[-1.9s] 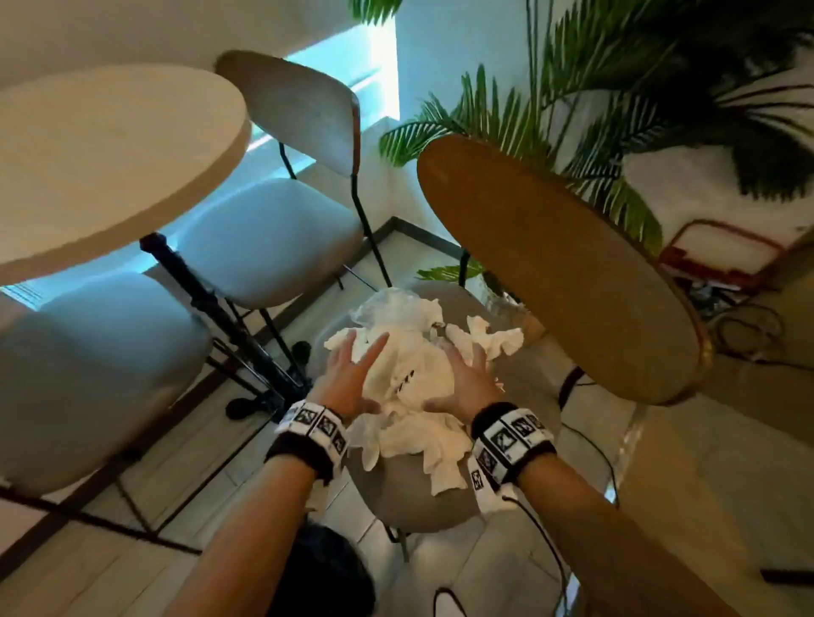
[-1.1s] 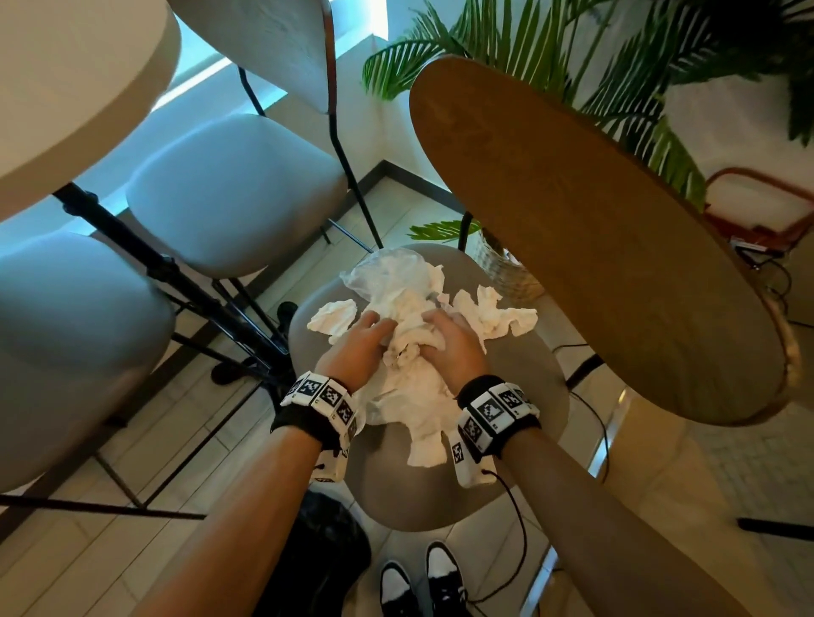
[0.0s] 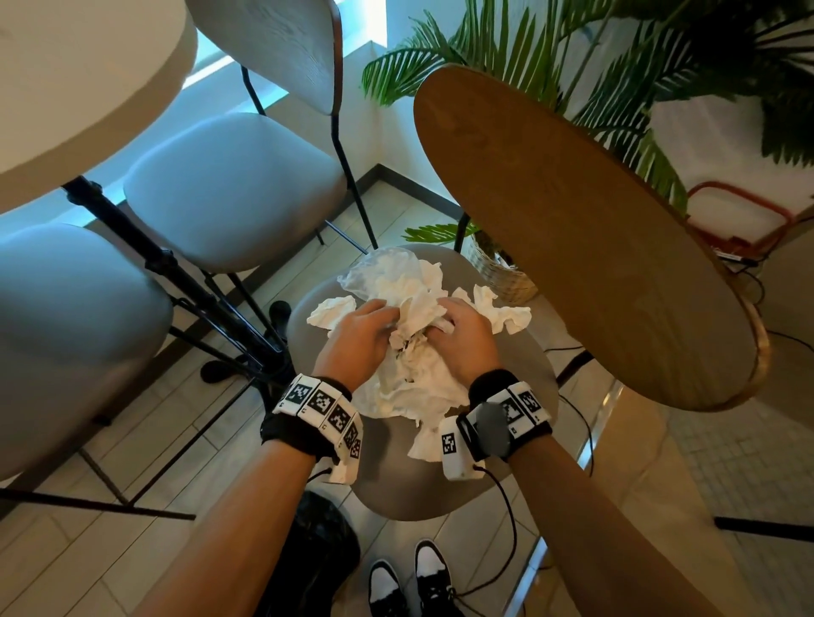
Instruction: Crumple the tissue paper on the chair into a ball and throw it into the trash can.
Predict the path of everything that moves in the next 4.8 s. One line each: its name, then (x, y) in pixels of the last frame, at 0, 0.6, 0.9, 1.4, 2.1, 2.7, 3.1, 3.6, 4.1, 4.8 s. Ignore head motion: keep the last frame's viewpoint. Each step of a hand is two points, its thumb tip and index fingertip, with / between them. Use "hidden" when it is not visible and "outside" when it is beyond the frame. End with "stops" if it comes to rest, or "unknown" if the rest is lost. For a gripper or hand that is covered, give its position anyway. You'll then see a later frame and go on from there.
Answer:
white tissue paper bunch: (411, 337) (158, 406) outside (242, 571) (272, 559) stops
white tissue paper bunch: hidden hidden (389, 365) (389, 365) (389, 365) (389, 365) (405, 360) (408, 392) (415, 404) (167, 571)
left hand: (391, 331)/(401, 325) (133, 401)/(148, 370) outside (240, 578)/(245, 572) (236, 606)/(239, 585) (368, 439)/(359, 360) (379, 398)/(394, 327) (396, 395)/(403, 371) (417, 403)/(417, 396) (160, 595)/(165, 576)
right hand: (428, 328)/(420, 305) (166, 383)/(125, 347) outside (244, 568)/(241, 562) (260, 548)/(253, 546) (446, 421)/(441, 353) (480, 393)/(449, 344) (425, 420)/(421, 384) (416, 428)/(417, 392) (177, 595)/(177, 536)

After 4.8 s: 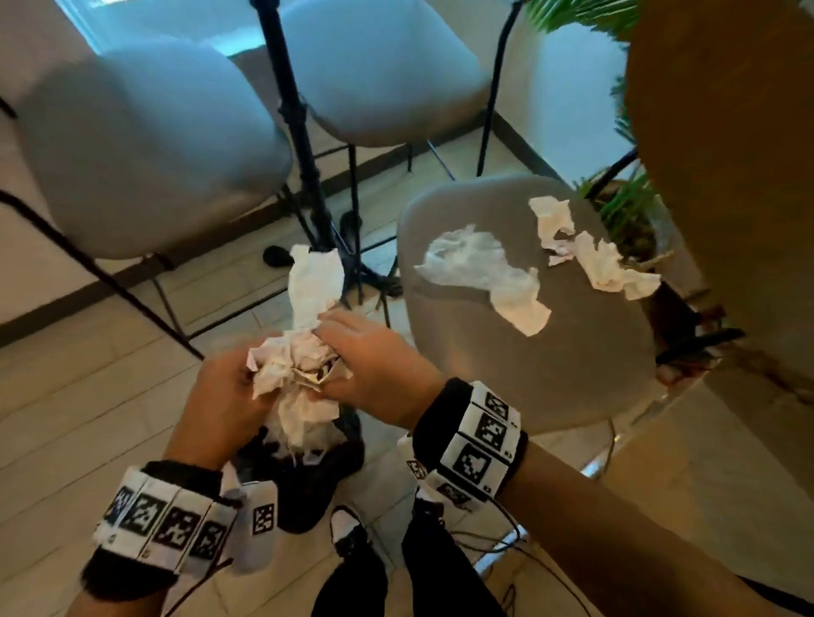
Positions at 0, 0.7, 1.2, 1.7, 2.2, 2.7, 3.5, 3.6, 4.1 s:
white tissue paper bunch: (299, 363) (294, 424) (286, 426) stops
tissue scraps with clear plastic: (490, 270) (490, 270) (490, 270) (490, 270) (539, 288) (531, 285) (390, 363) (335, 389) (289, 444)
left hand: (308, 372)/(320, 356) (289, 441)/(291, 433) (283, 454)/(275, 432) (393, 401)/(372, 350) (563, 329)/(546, 250) (530, 298)/(544, 269) (388, 376)/(402, 341) (332, 408)/(340, 369) (290, 463)/(289, 444)
right hand: (313, 382)/(317, 335) (298, 445)/(300, 434) (299, 444)/(299, 439) (486, 328)/(495, 288) (571, 277)/(599, 204) (559, 299)/(550, 280) (399, 372)/(390, 358) (343, 398)/(334, 383) (301, 458)/(300, 454)

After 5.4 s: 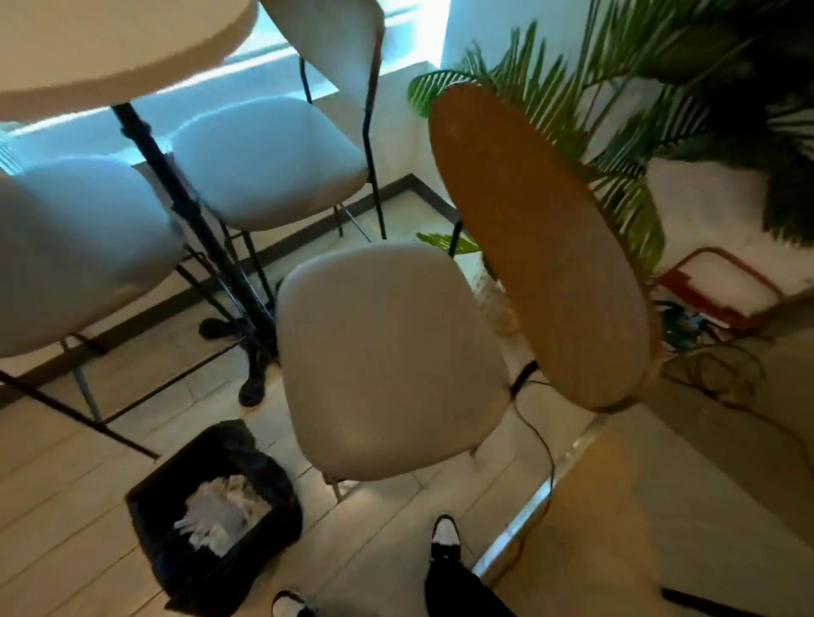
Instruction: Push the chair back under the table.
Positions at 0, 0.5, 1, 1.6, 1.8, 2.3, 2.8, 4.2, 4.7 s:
gray chair with wooden backrest: (388, 359) (388, 359) (388, 359) (393, 344) (405, 341) (410, 378) (400, 355) (252, 333) (244, 333)

